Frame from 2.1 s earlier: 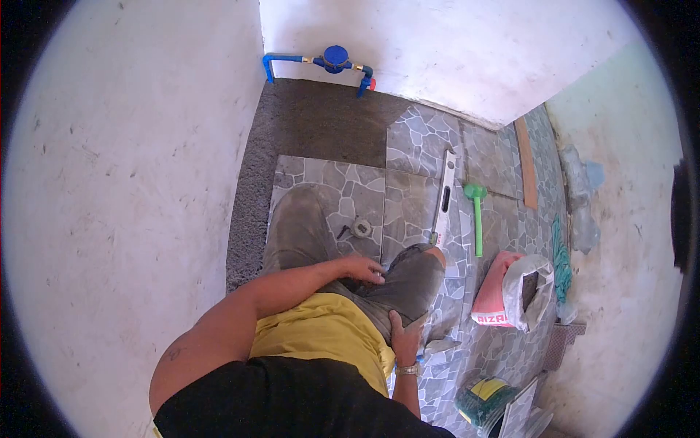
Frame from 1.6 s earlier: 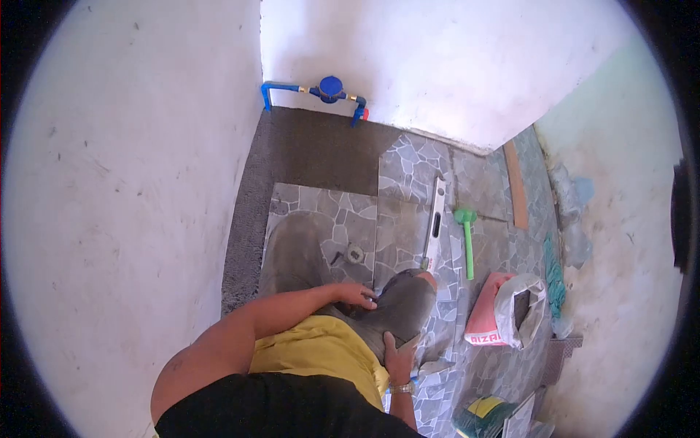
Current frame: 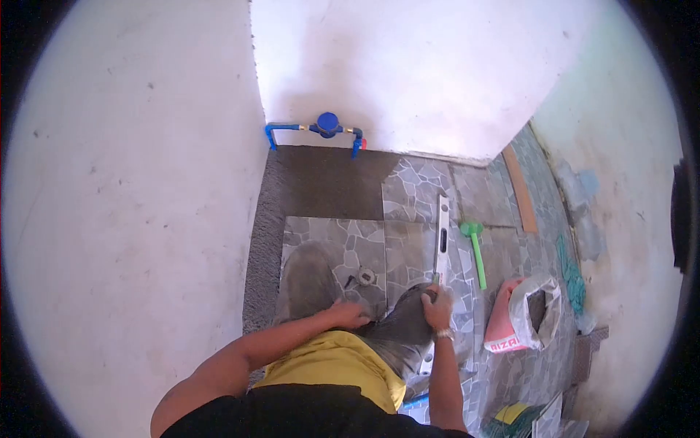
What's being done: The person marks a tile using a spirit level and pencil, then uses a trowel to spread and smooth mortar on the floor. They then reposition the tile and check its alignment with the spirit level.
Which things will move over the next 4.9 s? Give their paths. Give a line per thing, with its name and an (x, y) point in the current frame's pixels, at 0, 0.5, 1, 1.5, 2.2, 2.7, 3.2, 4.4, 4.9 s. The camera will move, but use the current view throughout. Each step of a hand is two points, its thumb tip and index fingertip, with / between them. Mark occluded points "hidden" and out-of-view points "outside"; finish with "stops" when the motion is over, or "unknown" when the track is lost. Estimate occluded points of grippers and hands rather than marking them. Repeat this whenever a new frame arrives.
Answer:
left hand: (369, 327)/(366, 318) (378, 318)/(376, 319) (381, 334)/(379, 326) (382, 330)/(377, 325) (382, 330)/(379, 322) stops
right hand: (426, 294)/(439, 288) (414, 324)/(430, 320) (402, 330)/(437, 323) stops

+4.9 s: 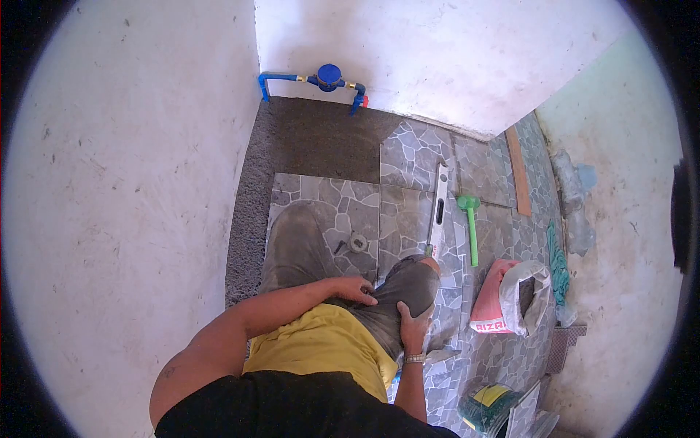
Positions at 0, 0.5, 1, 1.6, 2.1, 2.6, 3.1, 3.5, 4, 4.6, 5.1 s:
left hand: (375, 305)/(370, 291) (375, 305)/(370, 292) (374, 305)/(370, 292) (374, 304)/(370, 291) (374, 305)/(371, 292) (374, 304)/(371, 293) (371, 295)/(372, 291) (364, 299)/(371, 294) (361, 298)/(360, 293) (368, 300)/(371, 296) (373, 291)/(372, 289)

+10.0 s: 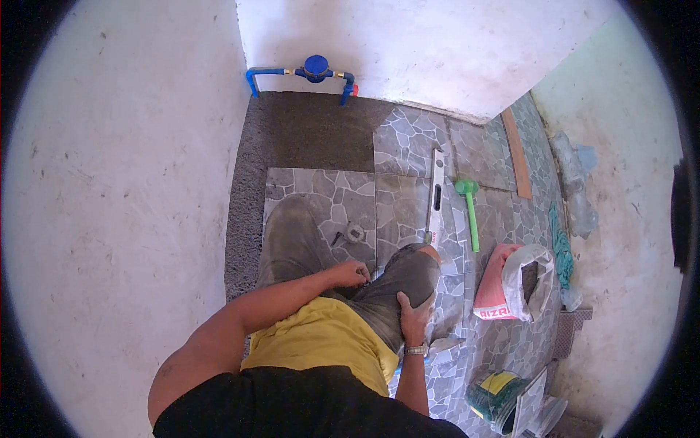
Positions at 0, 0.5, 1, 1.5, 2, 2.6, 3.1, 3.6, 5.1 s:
left hand: (364, 281)/(367, 280) (364, 281)/(367, 279) (363, 279)/(368, 271) (367, 290)/(375, 281) (367, 295)/(365, 287) (364, 299)/(370, 293) (370, 288)/(377, 280) (370, 294)/(377, 283) (359, 295)/(362, 288)

